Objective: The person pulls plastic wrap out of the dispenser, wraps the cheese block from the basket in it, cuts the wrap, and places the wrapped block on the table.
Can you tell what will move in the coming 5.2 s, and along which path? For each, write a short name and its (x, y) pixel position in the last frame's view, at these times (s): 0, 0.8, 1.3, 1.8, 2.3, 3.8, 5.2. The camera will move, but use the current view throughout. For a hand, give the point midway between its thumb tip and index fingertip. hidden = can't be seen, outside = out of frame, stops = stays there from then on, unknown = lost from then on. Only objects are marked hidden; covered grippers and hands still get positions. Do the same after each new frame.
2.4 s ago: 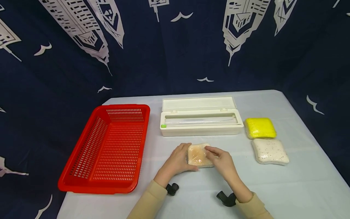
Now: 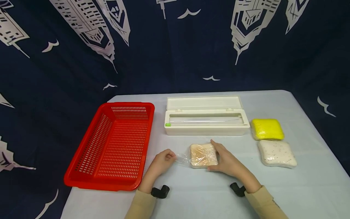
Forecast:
left hand: (180, 159) (181, 156) (183, 152) (197, 150) (212, 165) (195, 147) (184, 148)
right hand: (213, 154) (213, 154) (213, 154) (213, 154) (213, 154) (217, 148) (217, 155)

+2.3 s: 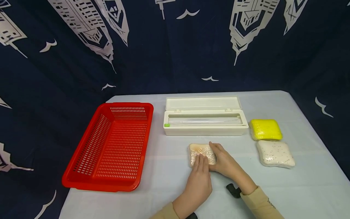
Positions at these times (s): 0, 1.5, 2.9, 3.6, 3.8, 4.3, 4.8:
white cheese block in plastic wrap: (202, 155) (203, 156) (202, 158) (201, 158) (205, 158) (268, 177) hidden
left hand: (211, 165) (194, 147) (183, 148) (180, 148) stops
right hand: (211, 154) (216, 148) (216, 156) (210, 157) (214, 158) (276, 176) unknown

